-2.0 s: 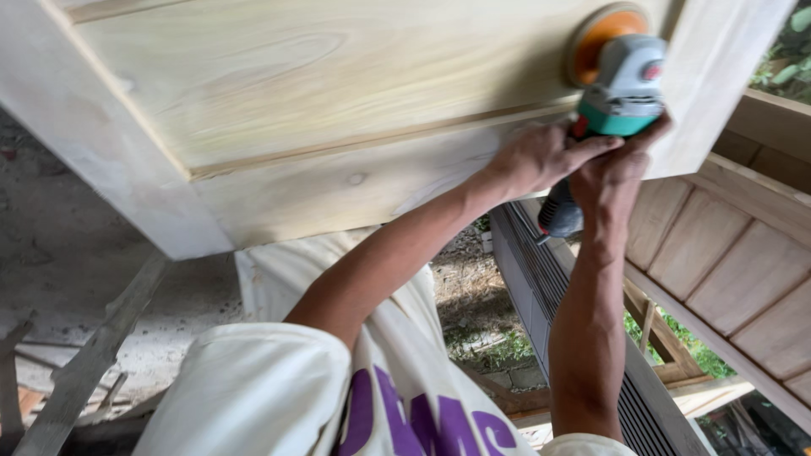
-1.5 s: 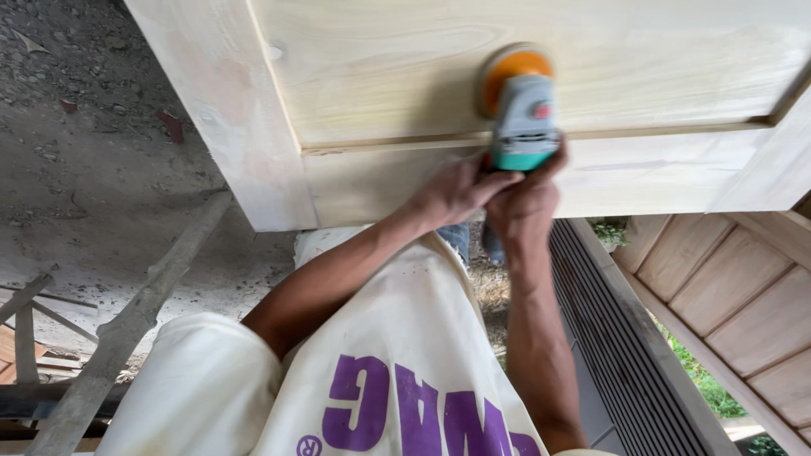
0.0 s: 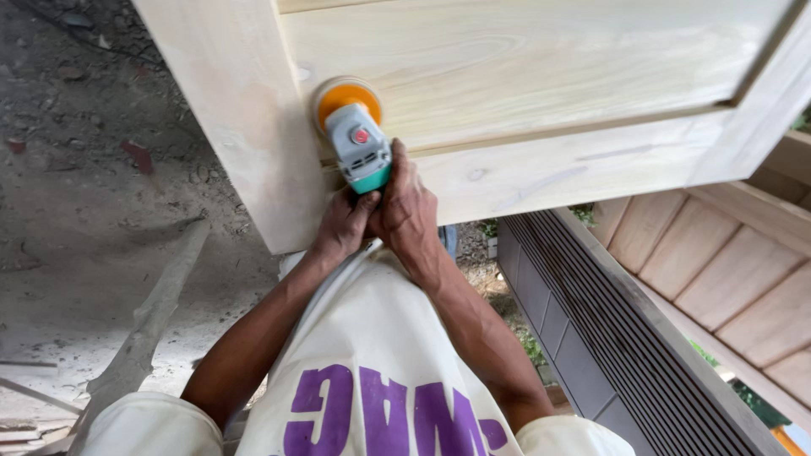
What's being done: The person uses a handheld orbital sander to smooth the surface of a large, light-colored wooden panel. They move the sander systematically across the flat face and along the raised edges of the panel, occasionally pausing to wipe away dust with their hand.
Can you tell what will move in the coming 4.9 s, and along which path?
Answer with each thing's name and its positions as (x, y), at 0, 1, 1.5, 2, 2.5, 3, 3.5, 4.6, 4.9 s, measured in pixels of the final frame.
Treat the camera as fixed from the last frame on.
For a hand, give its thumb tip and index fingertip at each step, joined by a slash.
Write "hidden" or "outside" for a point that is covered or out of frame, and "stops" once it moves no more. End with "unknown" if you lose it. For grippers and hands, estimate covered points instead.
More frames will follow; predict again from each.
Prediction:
teal and gray corded sander with orange disc: (360, 152) (682, 64) (627, 81) (408, 140) (563, 93) (455, 129) (685, 73) (379, 159) (418, 160)
left hand: (379, 191)/(383, 181) (684, 105)/(642, 117) (620, 128)/(579, 135) (426, 178)/(426, 177) (566, 137)/(546, 134) (468, 173)/(463, 165) (696, 115)/(654, 109) (389, 198)/(391, 183) (430, 201)/(421, 182)
right hand: (375, 191)/(405, 141) (649, 89)/(712, 61) (593, 107)/(659, 84) (420, 178)/(464, 125) (535, 122)/(602, 94) (470, 169)/(516, 115) (657, 99)/(725, 72) (389, 198)/(423, 149) (415, 202)/(463, 152)

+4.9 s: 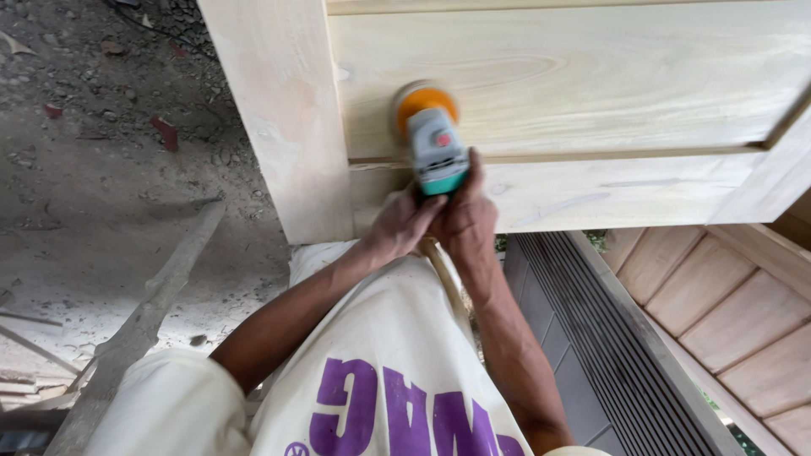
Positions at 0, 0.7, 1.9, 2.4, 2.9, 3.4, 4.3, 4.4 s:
teal and gray corded sander with orange disc: (436, 155) (480, 130) (404, 191) (362, 153) (323, 49) (309, 19) (385, 132) (344, 120)
left hand: (443, 198)/(436, 178) (474, 175)/(464, 162) (411, 232)/(407, 209) (365, 198)/(367, 179) (316, 94)/(327, 89) (307, 71)/(318, 63) (378, 176)/(380, 159) (346, 166)/(355, 144)
right hand: (428, 198)/(483, 150) (453, 165)/(522, 130) (398, 230)/(448, 191) (358, 192)/(407, 154) (306, 101)/(372, 55) (303, 81)/(365, 32) (365, 175)/(424, 146) (352, 165)/(393, 124)

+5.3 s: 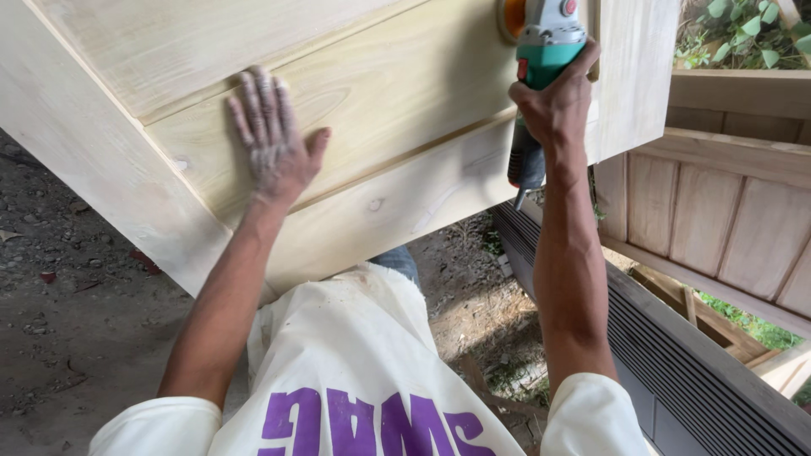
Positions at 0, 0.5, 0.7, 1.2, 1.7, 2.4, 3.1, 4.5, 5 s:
teal and gray corded sander with orange disc: (547, 51) (485, 63) (548, 25) (544, 69) (308, 215) (405, 217) (548, 303) (363, 126) (344, 110)
left hand: (325, 129)/(273, 77) (346, 133)/(305, 75) (335, 115)/(272, 67) (456, 169)/(445, 122) (271, 285)/(227, 257) (208, 356)/(204, 341) (18, 214)/(6, 216) (373, 155)/(364, 158) (353, 141)/(347, 159)
right hand: (526, 86)/(573, 42) (474, 100)/(519, 50) (525, 61)/(573, 16) (522, 105)/(570, 61) (319, 261)/(339, 198) (411, 245)/(398, 178) (552, 329)/(581, 262) (350, 159)/(388, 113) (333, 144)/(370, 96)

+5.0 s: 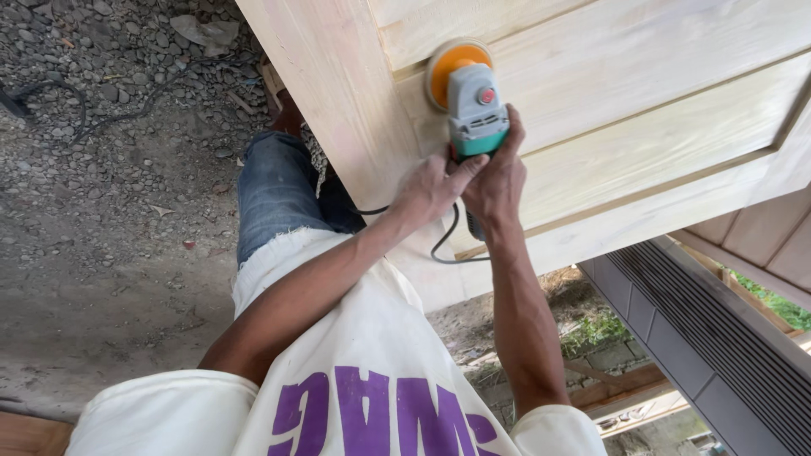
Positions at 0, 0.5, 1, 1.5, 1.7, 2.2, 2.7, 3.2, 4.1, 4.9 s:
teal and gray corded sander with orange disc: (475, 117) (448, 98) (458, 175) (441, 142) (432, 97) (443, 179) (469, 100) (439, 123) (535, 113) (783, 66)
left hand: (482, 161)/(458, 167) (459, 143)/(443, 138) (462, 217)/(439, 207) (447, 187)/(429, 184) (439, 144)/(426, 142) (451, 221)/(425, 211) (486, 144)/(472, 130) (452, 171)/(441, 160) (538, 162)/(512, 161) (784, 100)/(704, 106)
right hand: (451, 152)/(513, 109) (428, 137)/(491, 86) (432, 202)/(488, 174) (417, 174)/(475, 140) (411, 133)/(473, 90) (417, 209)/(475, 178) (457, 139)/(516, 91) (442, 162)/(491, 109) (529, 155)/(594, 106) (748, 81)/outside

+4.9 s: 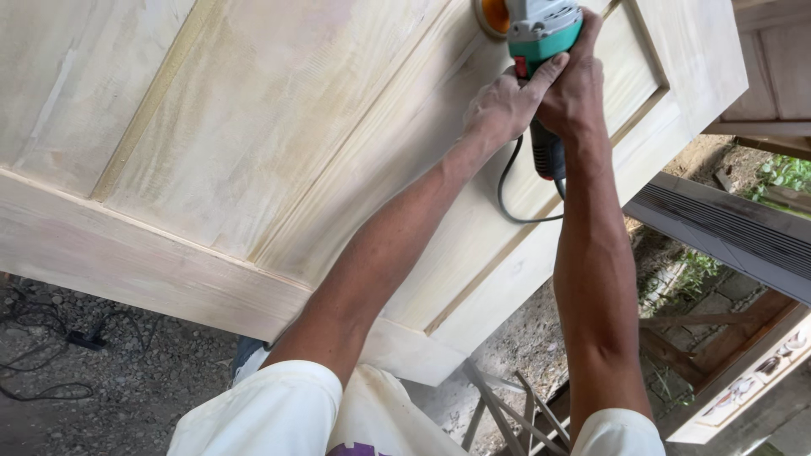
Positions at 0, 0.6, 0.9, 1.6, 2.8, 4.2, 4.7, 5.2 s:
teal and gray corded sander with orange disc: (541, 35) (474, 97) (571, 3) outside (625, 23) outside outside (570, 70)
left hand: (558, 65)/(526, 89) (496, 141)/(475, 131) (593, 37)/(552, 51) (657, 27)/(594, 59) (641, 51)/(583, 61) (567, 25)/(519, 58) outside/(549, 42) (578, 105)/(532, 120)
right hand: (515, 70)/(571, 19) (470, 142)/(517, 74) (545, 43)/outside (607, 24)/outside (597, 47)/(655, 23) (540, 21)/outside (563, 11)/outside (555, 103)/(610, 66)

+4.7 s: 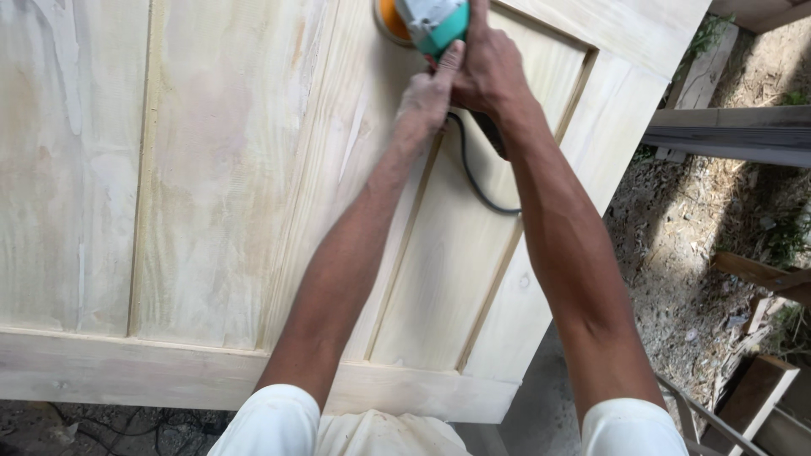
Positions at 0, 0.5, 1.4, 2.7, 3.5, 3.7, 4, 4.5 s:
teal and gray corded sander with orange disc: (437, 23) (469, 105) (469, 48) (441, 37) (461, 97) (485, 68) (522, 61) (497, 79)
left hand: (454, 47)/(453, 85) (488, 133)/(475, 151) (485, 57)/(479, 82) (451, 41)/(451, 57) (476, 121)/(470, 140) (499, 89)/(490, 116) (535, 86)/(518, 112) (511, 107)/(498, 131)
right hand: (433, 67)/outside (463, 142)/(499, 89) (466, 79)/(500, 35) (434, 62)/(459, 31) (450, 130)/(491, 82) (473, 98)/(513, 56) (505, 93)/(548, 54) (481, 107)/(525, 69)

